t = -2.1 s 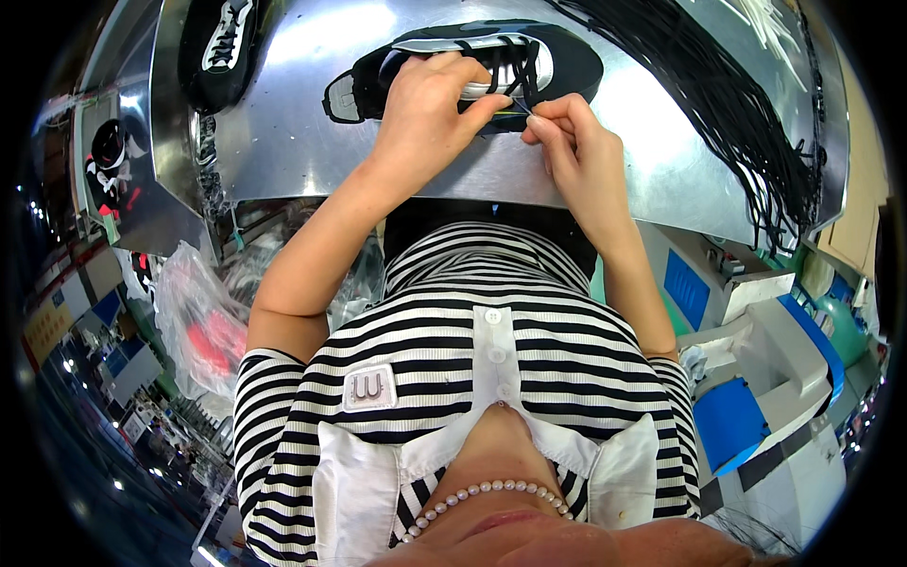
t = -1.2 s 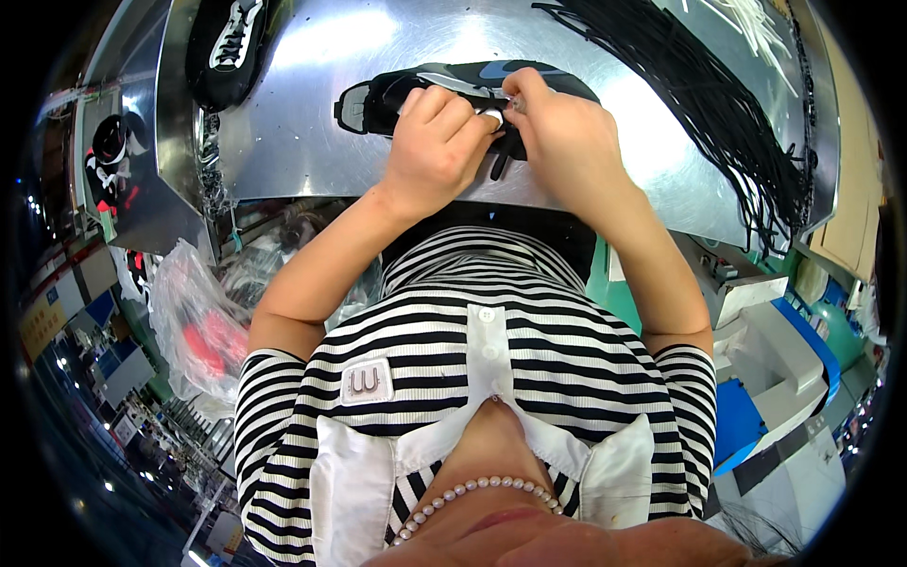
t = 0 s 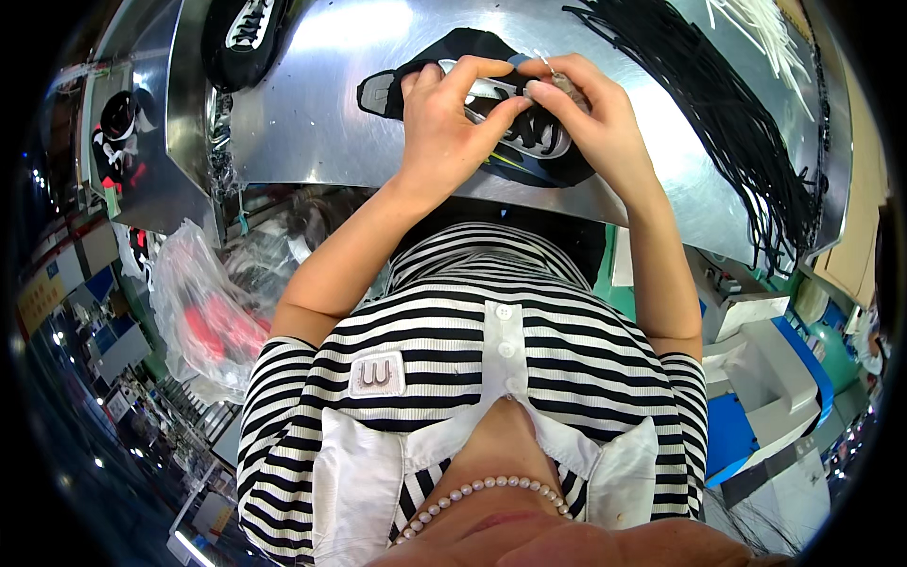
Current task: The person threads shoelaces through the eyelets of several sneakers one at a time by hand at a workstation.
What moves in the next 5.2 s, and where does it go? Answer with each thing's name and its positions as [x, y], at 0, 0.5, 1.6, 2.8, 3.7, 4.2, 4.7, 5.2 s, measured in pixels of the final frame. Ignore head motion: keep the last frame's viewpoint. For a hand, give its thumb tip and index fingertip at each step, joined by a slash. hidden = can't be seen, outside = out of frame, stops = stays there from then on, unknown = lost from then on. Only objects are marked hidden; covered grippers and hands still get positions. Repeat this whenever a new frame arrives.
black and blue sneaker upper: [479, 108] [478, 109] [503, 110] [521, 84] [510, 93] [515, 89] [520, 114] [517, 116]
small lacing awl: [565, 88] [559, 111] [545, 110] [554, 149] [570, 116] [552, 132] [623, 95] [594, 103]
black shoelace: [530, 120] [526, 125] [522, 109] [551, 82] [540, 83] [549, 84] [570, 123] [555, 121]
left hand: [517, 106]/[502, 73] [510, 107]/[502, 73] [510, 86]/[519, 77] [515, 60]/[507, 36] [512, 124]/[499, 100] [519, 134]/[514, 105] [525, 157]/[534, 131] [524, 101]/[510, 74]
right hand: [535, 90]/[535, 73] [552, 117]/[558, 103] [545, 120]/[535, 98] [518, 149]/[527, 126] [538, 112]/[547, 102] [546, 137]/[557, 138] [594, 91]/[600, 80] [561, 97]/[565, 88]

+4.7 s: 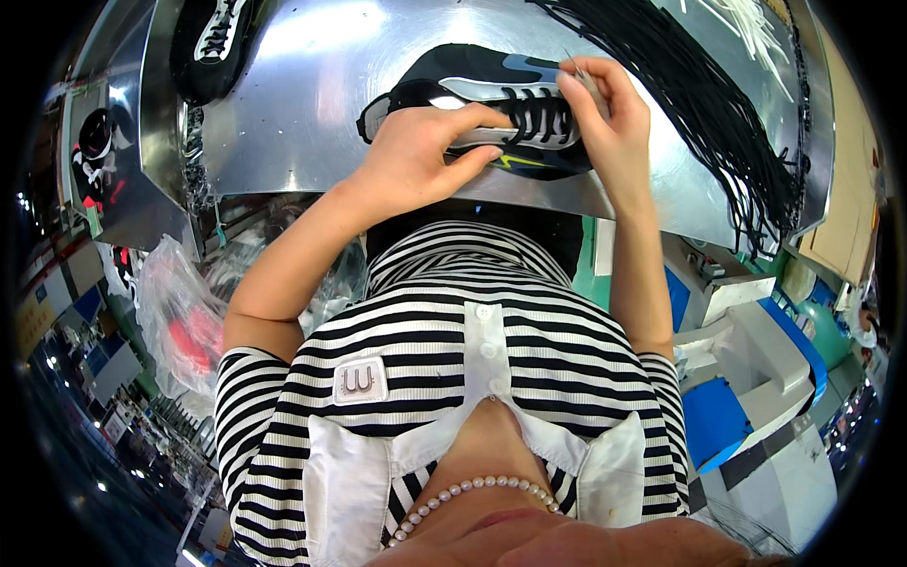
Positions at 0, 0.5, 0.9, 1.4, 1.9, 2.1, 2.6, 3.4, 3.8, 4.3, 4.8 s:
black and blue sneaker upper: [485, 111] [481, 113] [485, 108] [487, 104] [494, 96] [494, 93] [505, 88] [532, 84] [560, 90] [504, 112] [450, 104]
small lacing awl: [590, 85] [560, 95] [547, 86] [583, 80] [565, 80] [561, 81] [540, 112] [635, 69] [648, 83] [663, 144] [584, 112]
black shoelace: [536, 116] [520, 115] [516, 115] [524, 102] [520, 97] [522, 98] [525, 83] [536, 90] [573, 90] [518, 105] [483, 104]
left hand: [491, 154]/[500, 126] [486, 97]/[471, 70] [487, 80]/[492, 65] [483, 67]/[497, 52] [494, 57]/[505, 44] [490, 56]/[505, 43] [495, 64]/[513, 45] [483, 33]/outside [475, 114]/[492, 94] [401, 116]/[424, 76] [406, 108]/[432, 86]
right hand: [559, 83]/[565, 71] [525, 90]/[530, 81] [526, 97]/[529, 90] [558, 76]/[559, 74] [533, 81]/[538, 71] [531, 77]/[536, 69] [514, 116]/[521, 101] [596, 65]/[617, 72] [642, 85]/[596, 52] [616, 111]/[647, 136] [555, 100]/[576, 110]

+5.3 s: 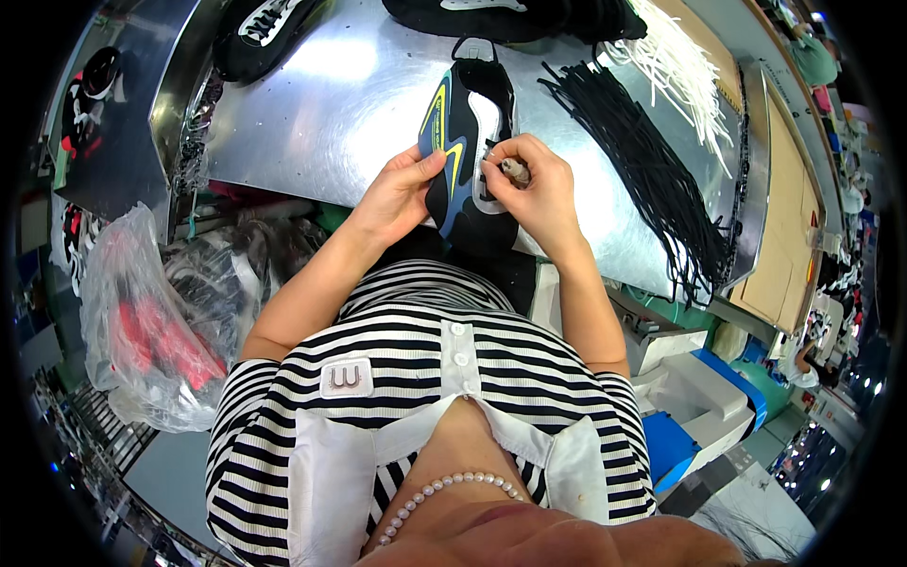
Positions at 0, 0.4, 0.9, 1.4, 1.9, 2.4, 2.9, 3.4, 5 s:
black and blue sneaker upper: [472, 153] [470, 165] [472, 172] [469, 169] [265, 71] [265, 17] stops
black and blue sneaker upper: [475, 14] [475, 14] [475, 14] [475, 14] [475, 14] [475, 14] [411, 82] [391, 99] [423, 121]
small lacing awl: [514, 170] [558, 174] [511, 137] [514, 147] [628, 114] [662, 129] [603, 116] [501, 106] [485, 142]
black shoelace: [492, 170] [485, 178] [481, 192] [481, 192] [296, 78] [277, 1] stops
black shoelace: hidden hidden hidden hidden hidden hidden hidden [444, 185] [463, 180]
left hand: [436, 149]/[457, 140] [425, 150]/[454, 155] [426, 156]/[463, 157] [424, 153]/[456, 152] [267, 88]/[271, 79] [345, 18]/outside [403, 71]/[425, 50] [379, 107]/[370, 83] [452, 141]/[458, 133]
right hand: [488, 167]/[496, 161] [518, 169]/[514, 156] [494, 154]/[494, 113] [494, 161]/[506, 121] [605, 94]/[604, 92] [640, 119]/[645, 114] [809, 275]/[827, 261] [473, 104]/[469, 101] [484, 142]/[485, 145]

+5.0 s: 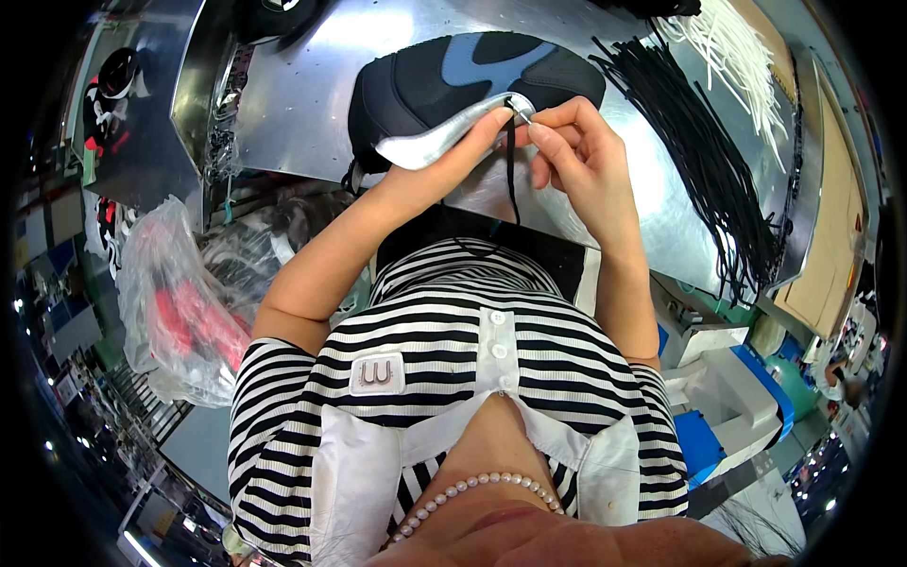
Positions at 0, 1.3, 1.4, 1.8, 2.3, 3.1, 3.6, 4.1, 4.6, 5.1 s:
black and blue sneaker upper: [468, 99] [486, 58] [483, 54] [493, 54] [477, 106] [479, 107] [490, 121] [492, 96] [488, 111] [496, 111]
small lacing awl: [536, 128] [567, 123] [565, 130] [606, 275] [592, 226] [559, 140] [545, 140] [642, 121] [617, 117] [619, 125]
black shoelace: [512, 167] [530, 154] [529, 154] [565, 155] [553, 120] [539, 104] [552, 113] [529, 169] [514, 172] [526, 170]
left hand: [499, 125]/[505, 115] [516, 102]/[512, 79] [513, 90]/[509, 65] [513, 85]/[513, 62] [527, 127]/[518, 110] [537, 107]/[517, 99] [526, 141]/[540, 124] [495, 143]/[503, 117] [504, 130]/[492, 134] [496, 116]/[497, 109]
right hand: [535, 127]/[536, 130] [525, 121]/[525, 131] [522, 128]/[523, 139] [571, 268]/[568, 255] [565, 60]/[561, 53] [553, 141]/[559, 136] [543, 143]/[562, 129] [603, 114]/[623, 106] [577, 123]/[603, 106] [584, 121]/[600, 115]

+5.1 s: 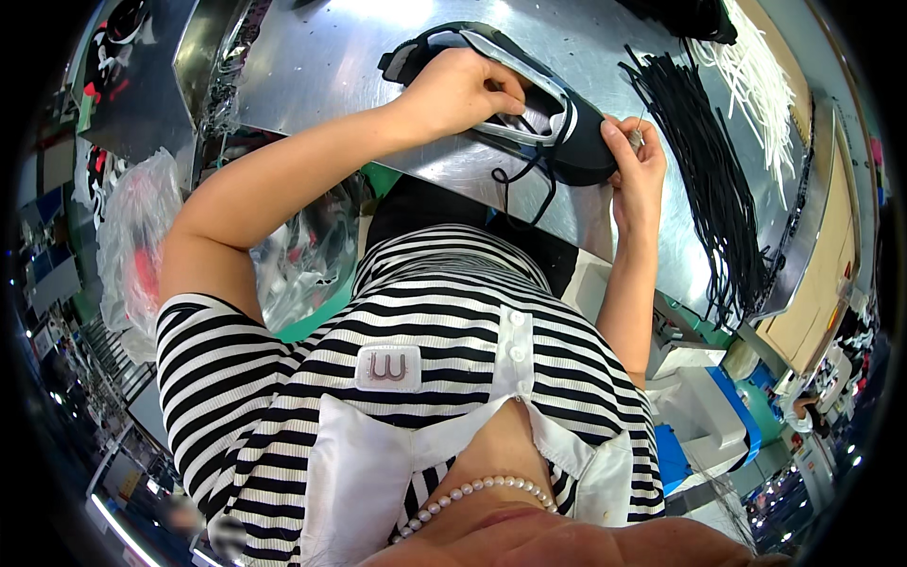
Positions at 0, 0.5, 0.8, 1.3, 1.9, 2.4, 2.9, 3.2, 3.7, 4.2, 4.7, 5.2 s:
black and blue sneaker upper: [510, 102] [552, 101] [549, 88] [573, 93] [535, 108] [542, 109] [544, 121] [545, 116] [550, 113] [553, 111] [552, 109] [556, 121]
small lacing awl: [636, 137] [673, 158] [654, 144] [646, 137] [598, 130] [601, 135] [596, 126] [606, 101] [604, 90] [645, 102] [580, 152] [582, 168]
black shoelace: [536, 167] [459, 25] [619, 116] [642, 107] [592, 140] [593, 141] [588, 165] [596, 147] [598, 141] [582, 137] [592, 119] [593, 145]
left hand: [514, 108]/[516, 101] outside [523, 133]/[525, 129] [603, 100]/[608, 84] [574, 106]/[550, 116] [573, 114]/[564, 114] [567, 138]/[548, 160] [574, 137]/[576, 120] [572, 127]/[566, 113] [543, 141]/[546, 132] [550, 126]/[548, 102] [542, 144]/[549, 131]
right hand: [602, 127]/[619, 124] [650, 141]/[654, 151] [637, 126]/[647, 135] [615, 118]/[610, 114] [571, 123]/[590, 104] [596, 136]/[598, 127] [582, 132]/[598, 117] [605, 101]/[598, 91] [603, 90]/[598, 83] [644, 102]/[641, 91] [575, 157]/[585, 142] [562, 167]/[585, 154]

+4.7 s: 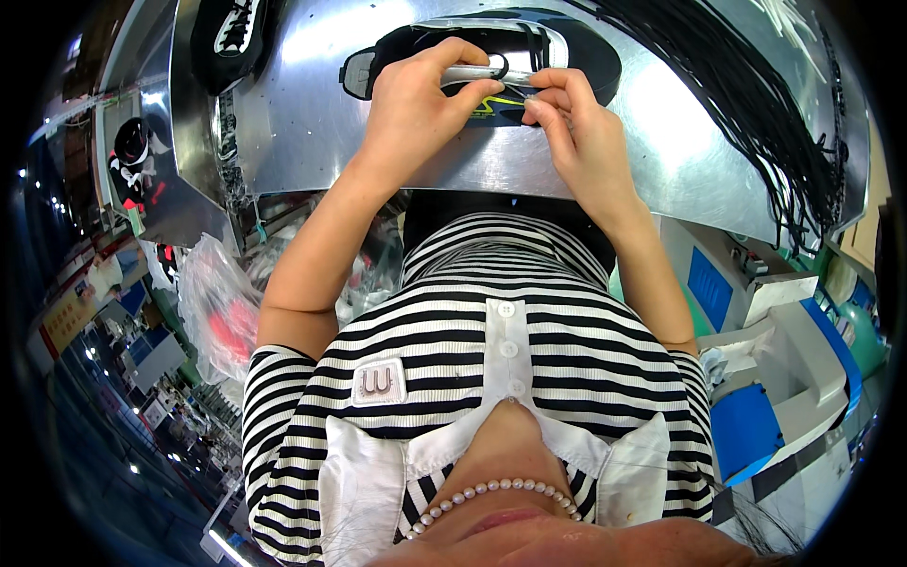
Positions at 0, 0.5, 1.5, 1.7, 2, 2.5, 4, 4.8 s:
black and blue sneaker upper: [485, 68] [496, 78] [460, 103] [459, 103] [463, 104] [481, 91] [514, 39] [486, 75]
small lacing awl: [536, 98] [548, 114] [527, 59] [522, 60] [525, 89] hidden [594, 109] [595, 70]
black shoelace: [513, 60] [528, 86] [525, 126] [513, 124] [500, 123] [476, 97] [547, 50] [536, 60]
left hand: [491, 87]/[478, 63] [495, 108]/[491, 92] [485, 99]/[466, 61] [489, 93]/[471, 68] [481, 96]/[470, 68] [484, 110]/[487, 65] [536, 90]/[529, 74] [522, 99]/[510, 73]
right hand: [532, 106]/[537, 85] [525, 123]/[546, 97] [489, 73]/[490, 74] [500, 69]/[498, 50] [519, 95]/[528, 87] [488, 87]/[500, 65] [553, 98]/[551, 103] [558, 55]/[559, 43]

